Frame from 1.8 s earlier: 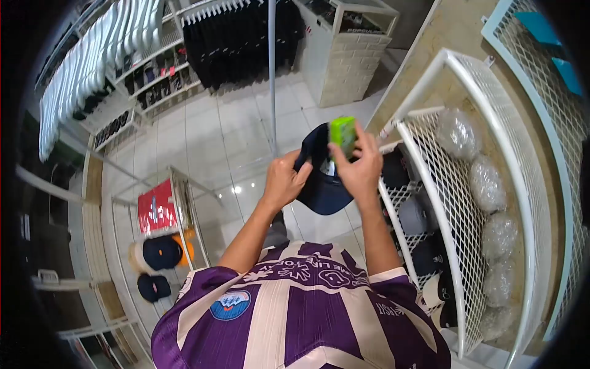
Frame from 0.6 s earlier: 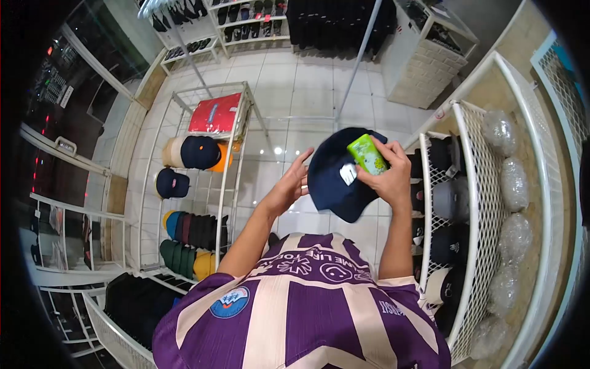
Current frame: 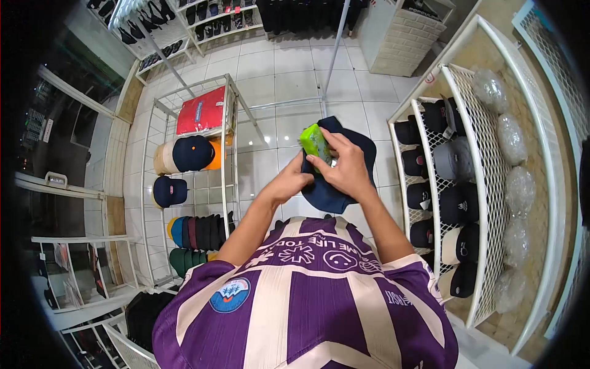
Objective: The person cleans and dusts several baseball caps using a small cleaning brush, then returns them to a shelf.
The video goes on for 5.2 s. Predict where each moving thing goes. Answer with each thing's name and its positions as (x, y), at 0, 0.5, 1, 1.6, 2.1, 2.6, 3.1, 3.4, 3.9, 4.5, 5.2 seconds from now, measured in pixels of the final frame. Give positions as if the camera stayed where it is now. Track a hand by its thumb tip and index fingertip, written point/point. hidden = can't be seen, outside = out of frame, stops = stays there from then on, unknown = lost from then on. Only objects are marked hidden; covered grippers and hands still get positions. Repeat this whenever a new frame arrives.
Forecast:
navy cap with red rectangular patch: (339, 166) (335, 175) (337, 178) (334, 181) (327, 150) (311, 177) (325, 182) (322, 181) (308, 165) (314, 164) (443, 168)
green cleaning brush: (315, 145) (339, 128) (329, 140) (339, 137) (374, 139) (339, 121) (323, 131) (327, 130) (327, 136) (333, 134) (556, 147)
left hand: (311, 180)/(317, 150) (318, 179)/(326, 147) (316, 173)/(321, 140) (318, 180)/(325, 148) (305, 169)/(305, 147) (296, 158)/(296, 149) (309, 166)/(309, 152) (311, 164)/(308, 152) (289, 156)/(287, 143) (302, 157)/(301, 145) (411, 140)/(411, 131)
right hand: (310, 159)/(321, 129) (331, 142)/(349, 114) (324, 152)/(340, 124) (329, 146)/(348, 123) (374, 137)/(372, 121) (324, 138)/(337, 114) (315, 135)/(333, 119) (318, 135)/(338, 117) (319, 143)/(334, 126) (323, 144)/(341, 126) (555, 152)/(566, 144)

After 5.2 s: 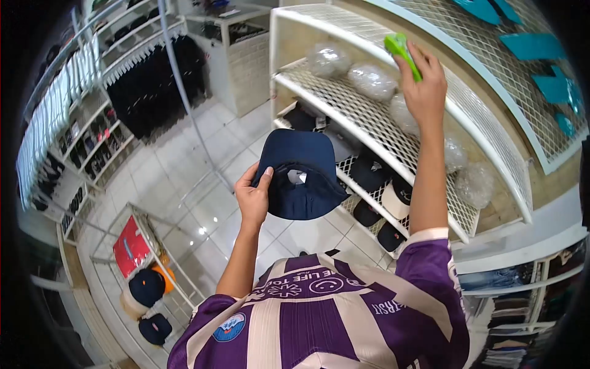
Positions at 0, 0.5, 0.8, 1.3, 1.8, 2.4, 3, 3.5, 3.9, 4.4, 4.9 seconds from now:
navy cap with red rectangular patch: (300, 173) (345, 153) (331, 148) (295, 142) (311, 124) (323, 122) (320, 121) (306, 119) (306, 119) hidden hidden
left hand: (269, 168)/(267, 159) (308, 150)/(305, 143) (297, 160)/(297, 152) (282, 173)/(284, 164) (319, 158)/(319, 150) (324, 151)/(327, 149) (324, 155)/(325, 151) (302, 166)/(304, 162) (235, 239)/(238, 238) (190, 328)/(189, 324) (166, 338)/(165, 339)
right hand: (400, 59)/(408, 41) (406, 45)/(417, 34) (347, 156)/(363, 133) (319, 184)/(320, 176) (338, 151)/(336, 144) (347, 139)/(346, 132) (343, 138)/(344, 131) (325, 148)/(332, 134) (246, 236)/(245, 222) (187, 300)/(180, 297) (166, 328)/(162, 326)

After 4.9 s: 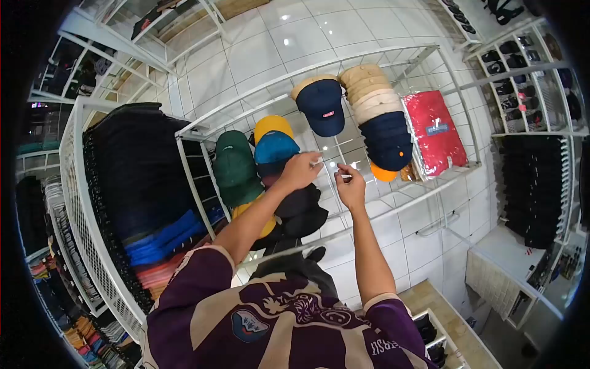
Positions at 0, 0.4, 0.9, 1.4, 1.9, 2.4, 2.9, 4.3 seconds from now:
navy cap with red and white oval patch: (322, 106) (324, 106) (371, 180) (405, 335) outside outside outside outside
left hand: (321, 166)/(318, 156) (323, 109)/(313, 84) (362, 195)/(366, 188) (413, 338)/(412, 335) outside outside outside outside
right hand: (337, 173)/(339, 164) (332, 163)/(332, 157) (390, 194)/(373, 186) (424, 358)/(423, 345) outside unknown

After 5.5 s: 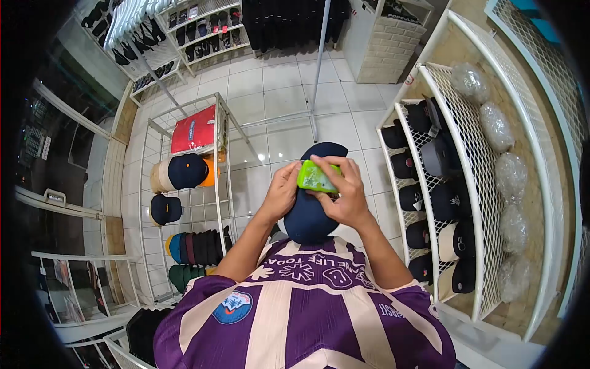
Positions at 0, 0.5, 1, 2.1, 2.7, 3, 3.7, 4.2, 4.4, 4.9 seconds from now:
green cleaning brush: (319, 176) (333, 169) (350, 157) (330, 182) (334, 176) (348, 159) (358, 154) (372, 174) (360, 175) (334, 174)
navy cap with red and white oval patch: (313, 198) (313, 195) (308, 202) (300, 200) (303, 193) (313, 196) (323, 198) (320, 184) (331, 195) (331, 206)
left hand: (299, 162)/(314, 169) (303, 166)/(313, 168) (302, 178)/(311, 183) (282, 166)/(301, 173) (282, 165)/(305, 168) (289, 173)/(310, 172) (298, 177)/(319, 179) (283, 163)/(306, 160) (309, 185)/(313, 180) (316, 211)/(320, 200)
right hand: (320, 190)/(317, 156) (326, 181)/(338, 152) (336, 167)/(353, 143) (325, 191)/(335, 165) (326, 186)/(340, 162) (339, 169)/(353, 147) (350, 161)/(362, 140) (376, 170)/(366, 151) (363, 176)/(357, 153) (335, 189)/(327, 157)

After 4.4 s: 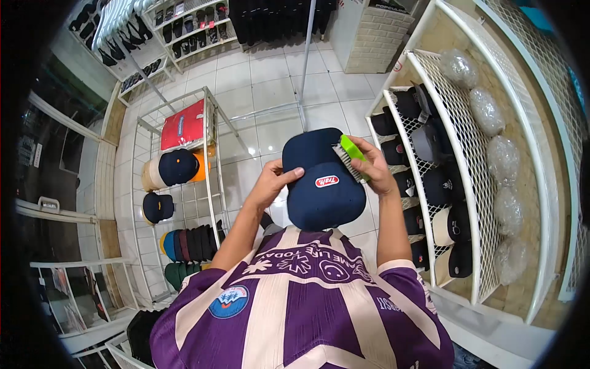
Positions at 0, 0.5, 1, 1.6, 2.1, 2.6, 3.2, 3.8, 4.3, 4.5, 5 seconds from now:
green cleaning brush: (351, 158) (325, 156) (339, 154) (331, 153) (331, 161) (310, 175) (304, 184) (338, 152) (373, 159) (367, 160) (324, 160)
navy cap with red and white oval patch: (323, 180) (323, 190) (326, 194) (322, 195) (318, 199) (316, 197) (330, 196) (319, 190) (317, 171) (326, 174) (299, 191)
left hand: (300, 170)/(304, 166) (308, 196)/(312, 185) (310, 200)/(313, 192) (306, 204)/(308, 198) (303, 209)/(304, 202) (301, 204)/(303, 199) (313, 198)/(313, 191) (304, 200)/(306, 197) (300, 186)/(300, 182) (301, 192)/(307, 178) (311, 183)/(317, 168)
right hand: (354, 159)/(347, 137) (326, 173)/(317, 141) (337, 169)/(330, 139) (332, 169)/(326, 139) (331, 176)/(324, 146) (315, 189)/(303, 160) (310, 199)/(295, 171) (337, 164)/(334, 135) (371, 163)/(368, 136) (369, 166)/(360, 140) (319, 176)/(320, 140)

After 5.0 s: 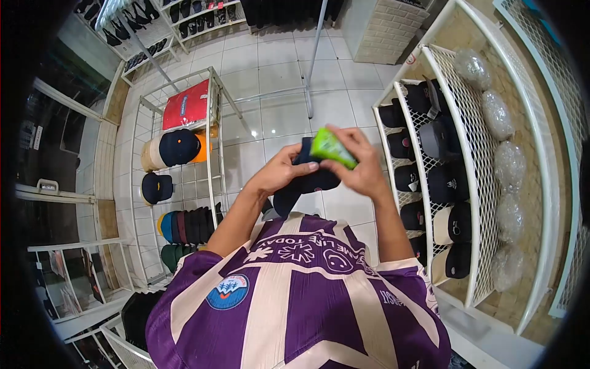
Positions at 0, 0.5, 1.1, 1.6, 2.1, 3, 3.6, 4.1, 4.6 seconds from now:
green cleaning brush: (333, 149) (359, 139) (308, 182) (310, 156) (345, 171) (330, 155) (334, 155) (337, 167) (293, 137)
navy cap with red and white oval patch: (304, 179) (304, 174) (295, 158) (296, 167) (305, 139) (317, 172) (312, 180) (293, 158) (250, 166)
left hand: (317, 172)/(324, 156) (304, 151)/(312, 155) (289, 121)/(298, 135) (297, 124)/(306, 137) (276, 114)/(293, 109) (313, 165)/(318, 162) (311, 181)/(315, 180) (276, 168)/(283, 156) (252, 179)/(261, 172)
right hand: (326, 165)/(330, 127) (343, 148)/(355, 124) (319, 189)/(298, 168) (316, 168)/(301, 144) (357, 163)/(341, 156) (322, 165)/(337, 133) (325, 163)/(337, 135) (336, 159)/(339, 150) (285, 143)/(302, 120)

